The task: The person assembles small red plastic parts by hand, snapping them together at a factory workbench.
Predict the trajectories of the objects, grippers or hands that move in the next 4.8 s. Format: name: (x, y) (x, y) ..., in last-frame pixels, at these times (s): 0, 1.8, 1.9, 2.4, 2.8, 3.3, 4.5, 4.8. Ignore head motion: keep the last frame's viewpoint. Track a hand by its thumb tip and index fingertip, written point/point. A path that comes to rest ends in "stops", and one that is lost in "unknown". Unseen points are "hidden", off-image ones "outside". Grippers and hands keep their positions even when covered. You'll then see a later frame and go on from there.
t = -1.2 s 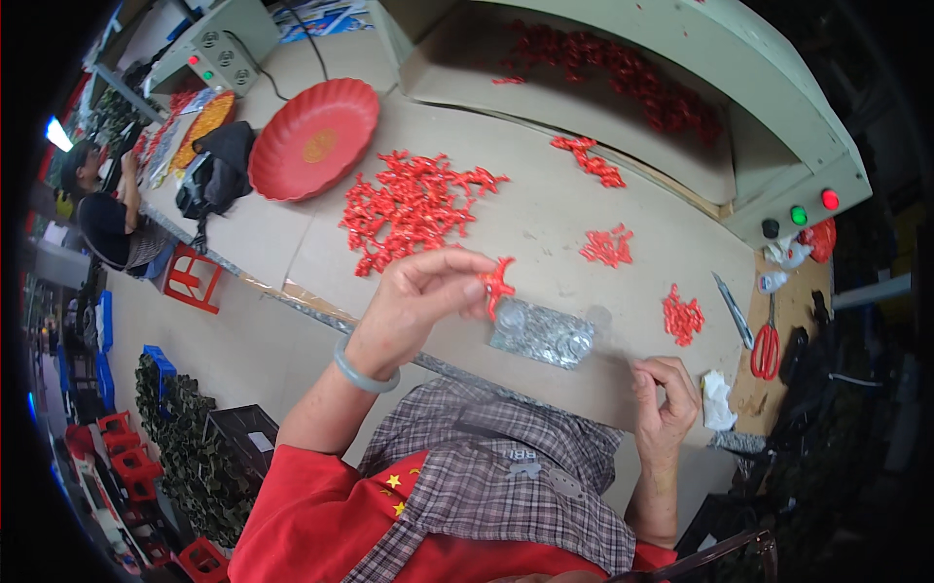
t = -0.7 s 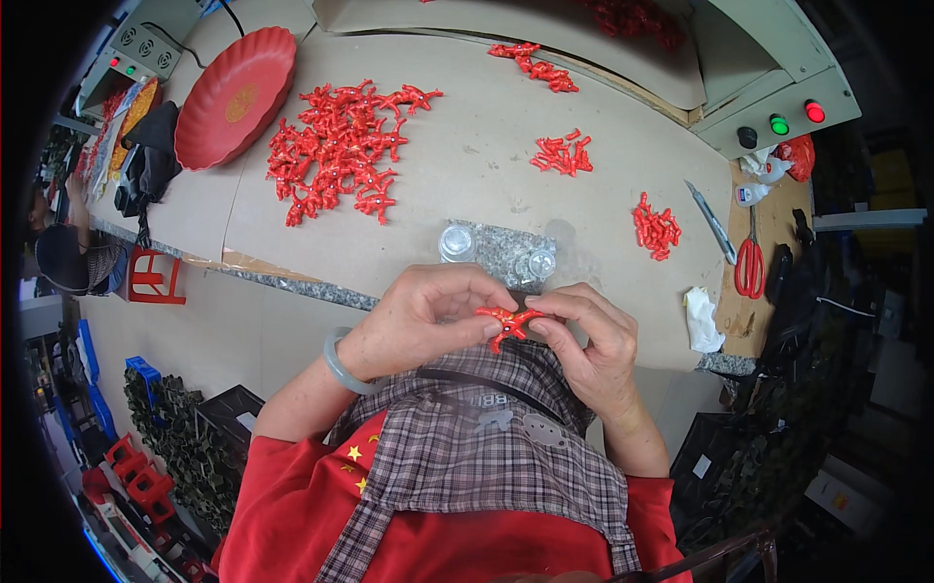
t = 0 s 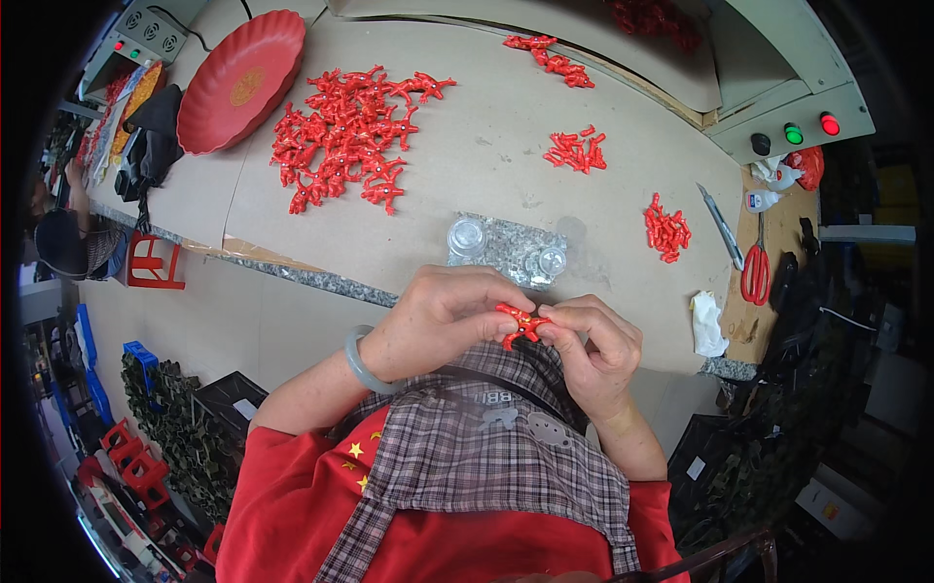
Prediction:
red plastic toy body: hidden hidden hidden (530, 104) (511, 98) (501, 148) (510, 337) (513, 334)
small red plastic limb: hidden hidden hidden (618, 175) (614, 170) (630, 171) (568, 267) (563, 266)
left hand: (511, 326)/(526, 305) (513, 57)/(535, 35) (515, 62)/(539, 41) (523, 110)/(546, 86) (495, 101)/(521, 80) (485, 163)/(499, 132) (504, 348)/(531, 320) (507, 347)/(532, 326)
right hand: (538, 319)/(545, 311) (625, 186)/(617, 160) (625, 170)/(613, 141) (629, 171)/(617, 164) (623, 180)/(625, 173) (633, 178)/(638, 173) (579, 271)/(577, 260) (576, 269)/(572, 259)

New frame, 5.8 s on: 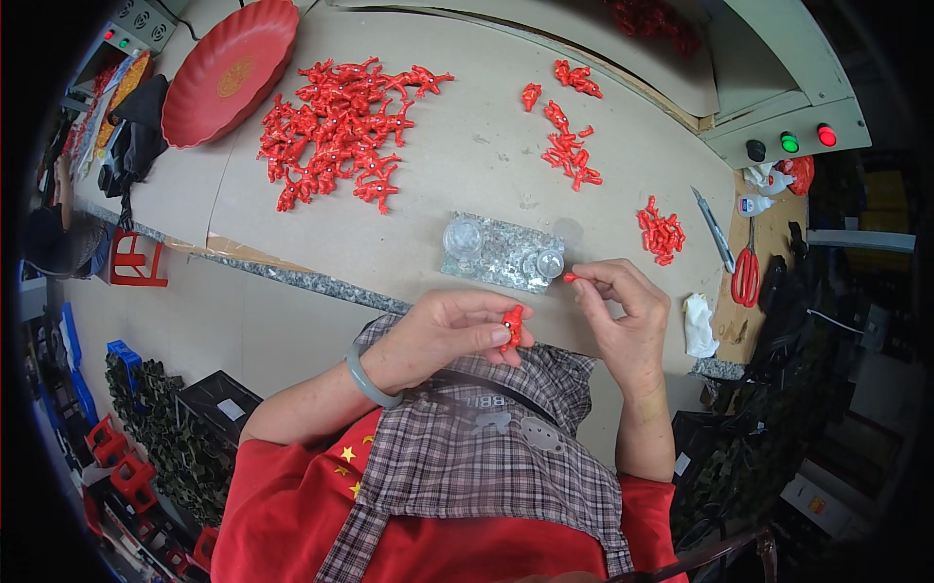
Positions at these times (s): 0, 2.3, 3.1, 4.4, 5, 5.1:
red plastic toy body: (512, 325) (510, 316) (512, 305) (508, 309) (521, 321) (521, 319)
small red plastic limb: (571, 277) hidden (523, 308) (523, 315) (539, 313) (539, 310)
left hand: (505, 331)/(528, 315) (508, 320)/(521, 299) (509, 319)/(519, 295) (504, 330)/(520, 298) stops

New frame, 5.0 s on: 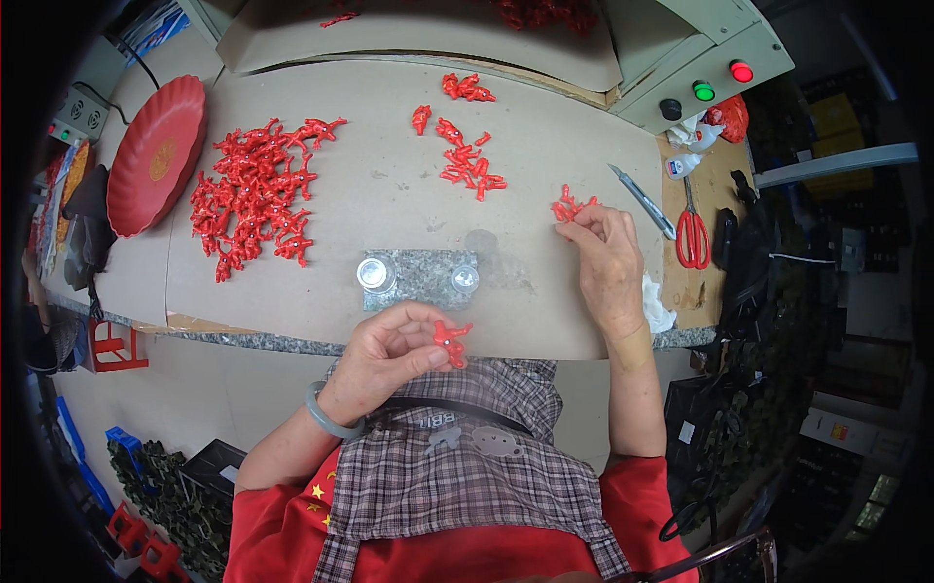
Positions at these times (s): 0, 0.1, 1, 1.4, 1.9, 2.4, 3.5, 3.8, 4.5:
small red plastic limb: (563, 220) (562, 219) (509, 272) (485, 281) (476, 285) (487, 282) (470, 334) (470, 338) (467, 348)
left hand: (442, 348)/(446, 324) (441, 348)/(445, 325) (441, 348)/(458, 325) (428, 342)/(460, 328) (440, 356)/(460, 343) (441, 360)/(462, 341) (443, 342)/(459, 312) (448, 349)/(456, 316) (453, 361)/(459, 327)
right hand: (583, 242)/(570, 226) (582, 240)/(568, 224) (511, 277)/(506, 265) (500, 283)/(488, 268) (500, 291)/(482, 274) (506, 292)/(493, 277) (473, 341)/(473, 327) (472, 344)/(474, 330) (465, 355)/(471, 339)

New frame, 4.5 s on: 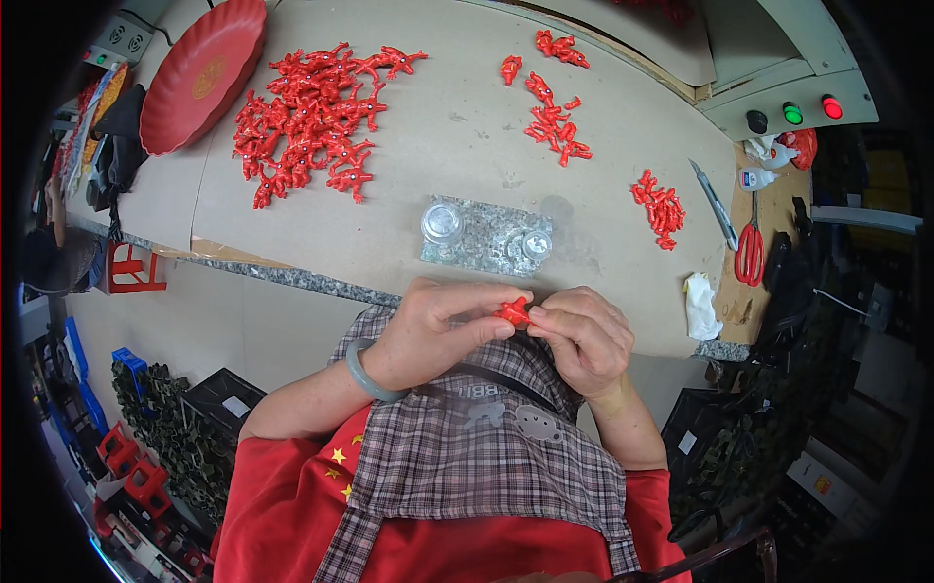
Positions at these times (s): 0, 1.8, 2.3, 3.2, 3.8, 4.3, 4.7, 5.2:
red plastic toy body: (514, 312) (517, 320) (512, 310) (469, 294) (324, 128) (307, 81) hidden hidden
small red plastic limb: (528, 319) (532, 327) (526, 317) (489, 310) hidden hidden hidden hidden
right hand: (523, 325)/(535, 310) (523, 332)/(535, 317) (523, 323)/(535, 306) (547, 302)/(562, 282) (587, 179)/(589, 154) (600, 180)/(594, 168) (593, 172)/(596, 158) (591, 182)/(596, 176)

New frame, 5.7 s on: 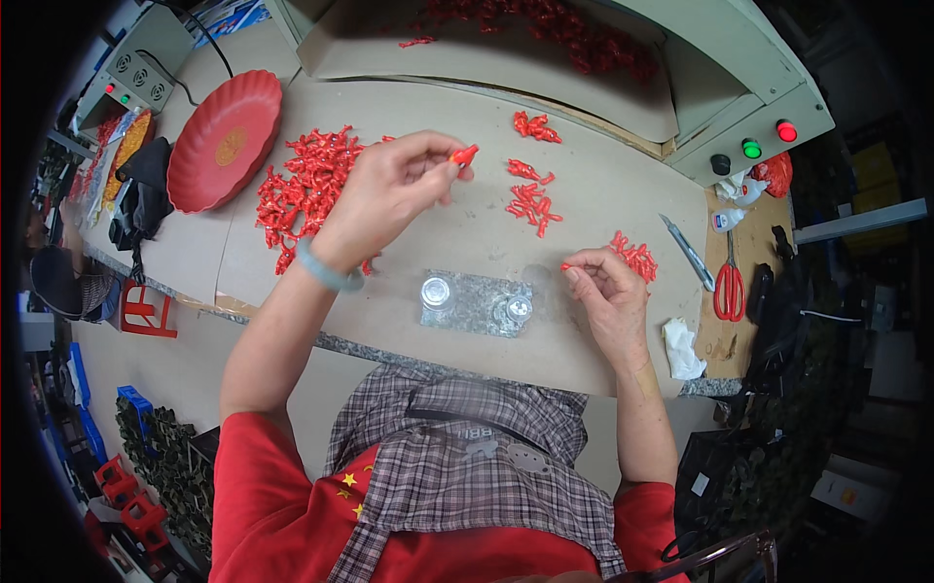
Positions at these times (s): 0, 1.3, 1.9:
red plastic toy body: (463, 156) (497, 379) (495, 354)
small red plastic limb: (566, 268) hidden (541, 326)
left hand: (450, 171)/(462, 162) (487, 386)/(508, 372) (488, 363)/(507, 342)
right hand: (570, 271)/(570, 266) (552, 328)/(543, 312) (545, 334)/(540, 316)

